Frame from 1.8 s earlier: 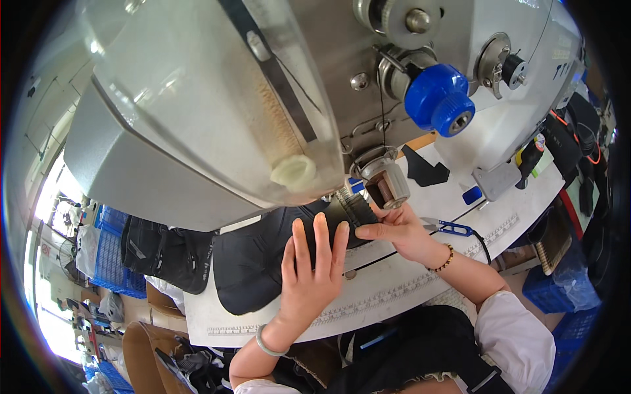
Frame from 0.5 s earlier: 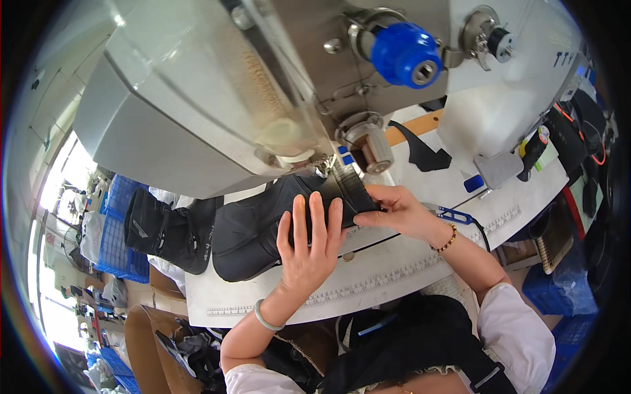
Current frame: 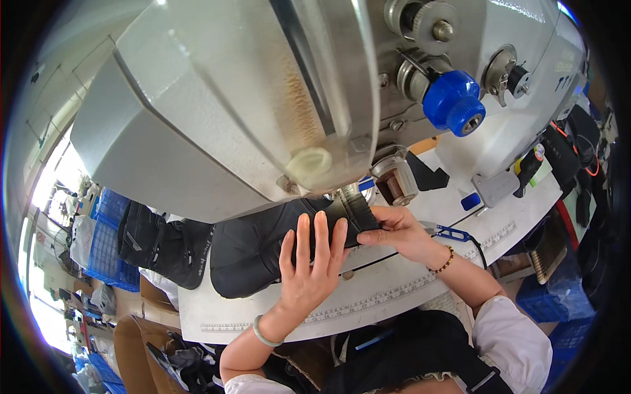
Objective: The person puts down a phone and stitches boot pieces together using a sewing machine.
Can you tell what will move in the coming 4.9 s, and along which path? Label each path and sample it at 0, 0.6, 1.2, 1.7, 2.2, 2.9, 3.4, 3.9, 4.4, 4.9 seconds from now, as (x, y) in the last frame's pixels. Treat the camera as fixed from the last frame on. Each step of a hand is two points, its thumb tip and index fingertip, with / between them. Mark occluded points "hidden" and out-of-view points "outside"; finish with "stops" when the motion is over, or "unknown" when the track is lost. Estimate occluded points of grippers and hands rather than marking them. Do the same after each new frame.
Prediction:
left hand: (345, 247)/(334, 222) (327, 248)/(343, 228) (325, 247)/(335, 228) (328, 250)/(336, 230) (332, 252)/(339, 230) (324, 246)/(334, 224) (329, 246)/(339, 224) (329, 249)/(339, 226) (328, 241)/(335, 218) (325, 242)/(336, 218)
right hand: (363, 240)/(346, 223) (367, 231)/(353, 220) (357, 250)/(340, 228) (359, 251)/(341, 225) (367, 252)/(347, 232) (361, 239)/(344, 230) (363, 223)/(350, 229) (361, 226)/(361, 230) (360, 218)/(356, 222) (363, 229)/(347, 222)

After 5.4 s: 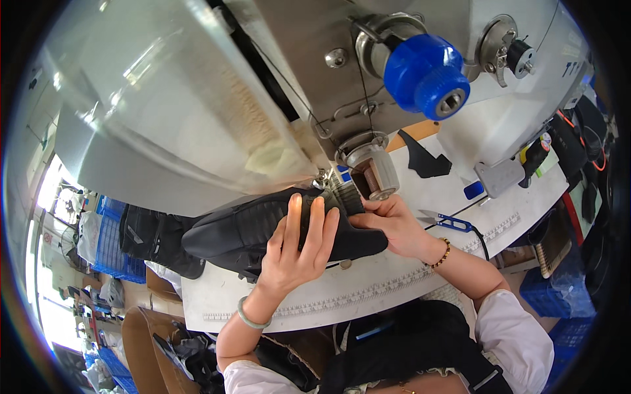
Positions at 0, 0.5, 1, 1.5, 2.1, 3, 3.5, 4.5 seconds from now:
right hand: (354, 220)/(339, 215) (353, 221)/(339, 215) (349, 222)/(334, 212) (359, 224)/(339, 216) (356, 217)/(338, 211) (362, 206)/(344, 212) (359, 218)/(342, 211) (363, 220)/(346, 210)

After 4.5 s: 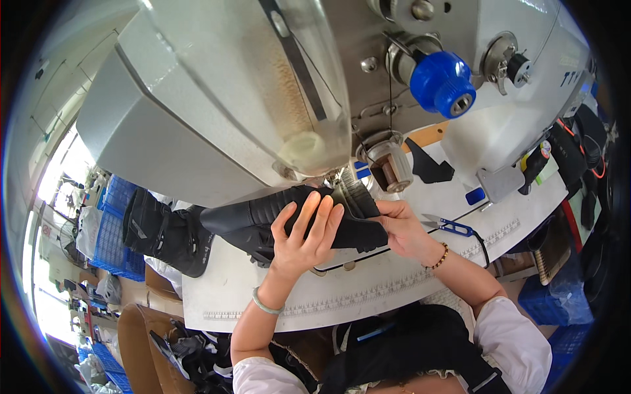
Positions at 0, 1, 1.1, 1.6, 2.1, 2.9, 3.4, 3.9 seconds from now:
left hand: (330, 216)/(336, 204) (332, 218)/(337, 203) (330, 234)/(336, 204) (335, 214)/(339, 204) (330, 212)/(337, 202) (333, 231)/(341, 212) stops

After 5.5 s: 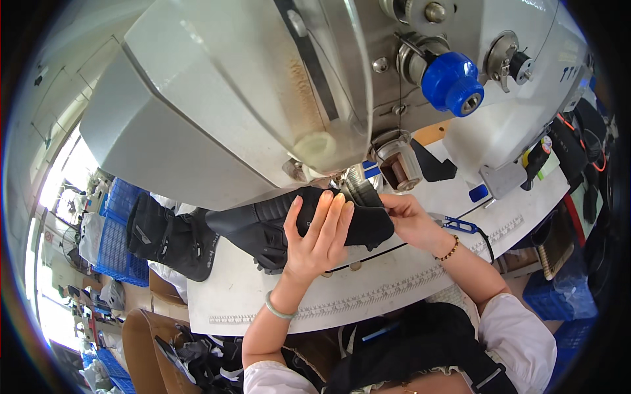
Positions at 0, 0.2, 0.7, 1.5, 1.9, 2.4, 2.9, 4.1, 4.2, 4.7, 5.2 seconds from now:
left hand: (339, 218)/(347, 204) (337, 219)/(349, 205) (338, 219)/(349, 208) (339, 225)/(353, 213) (346, 223)/(357, 214) (338, 232)/(353, 215) (349, 216)/(355, 209) (340, 219)/(353, 204) (340, 220)/(355, 202) (334, 227)/(355, 204) (333, 227)/(354, 209)
right hand: (375, 226)/(358, 206) (373, 224)/(357, 206) (372, 230)/(357, 212) (368, 228)/(355, 211) (371, 228)/(357, 213) (378, 241)/(362, 213) (377, 236)/(361, 211) (375, 233)/(366, 211) (376, 234)/(369, 213) (379, 228)/(373, 219) (376, 228)/(370, 218)

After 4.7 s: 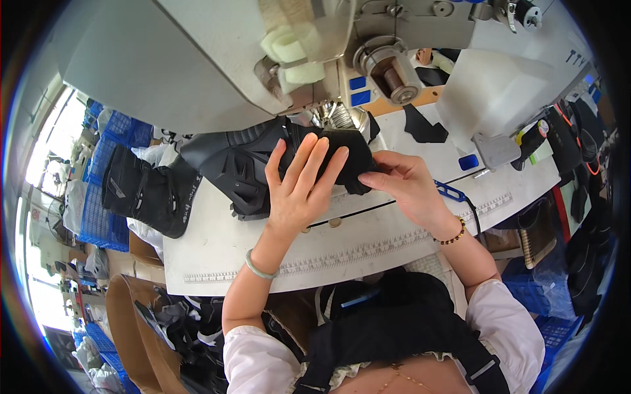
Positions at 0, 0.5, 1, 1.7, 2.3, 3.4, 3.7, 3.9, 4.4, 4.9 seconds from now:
black boot upper with ribbed panel: (274, 165) (276, 164) (276, 167) (273, 166) (276, 166) (288, 156) (291, 156) (291, 158) (292, 155) (300, 154)
left hand: (315, 177)/(339, 151) (314, 177)/(338, 157) (322, 175)/(343, 157) (336, 171)/(346, 150) (332, 175)/(347, 152) (329, 160)/(347, 146) (326, 166)/(343, 147) (328, 166)/(340, 145) (334, 155)/(338, 144) (326, 157)/(334, 144)
right hand: (364, 179)/(357, 170) (360, 179)/(355, 169) (365, 175)/(356, 161) (368, 172)/(365, 162) (370, 170)/(364, 160) (350, 81)/(350, 86) (355, 89)/(359, 92) (359, 84)/(356, 90) (365, 77)/(361, 92) (361, 77)/(360, 90)

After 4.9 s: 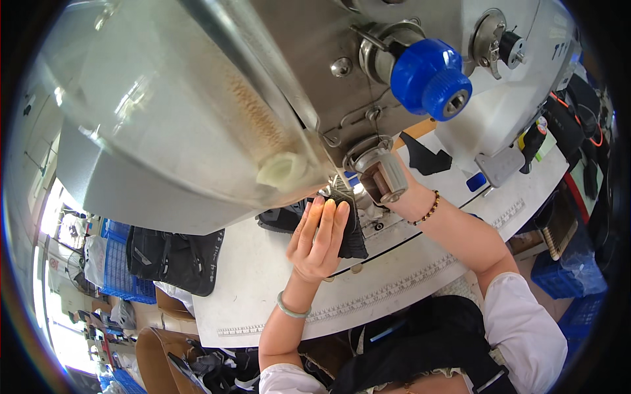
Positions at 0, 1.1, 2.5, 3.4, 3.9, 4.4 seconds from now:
black boot upper with ribbed panel: (312, 219) (311, 209) (333, 205) stops
left hand: (337, 215)/(341, 205) (334, 226)/(340, 210) (327, 220)/(334, 210) stops
right hand: (356, 134)/(357, 148) (361, 144)/(361, 154) (369, 145)/(364, 160) (375, 169)/(364, 160) stops

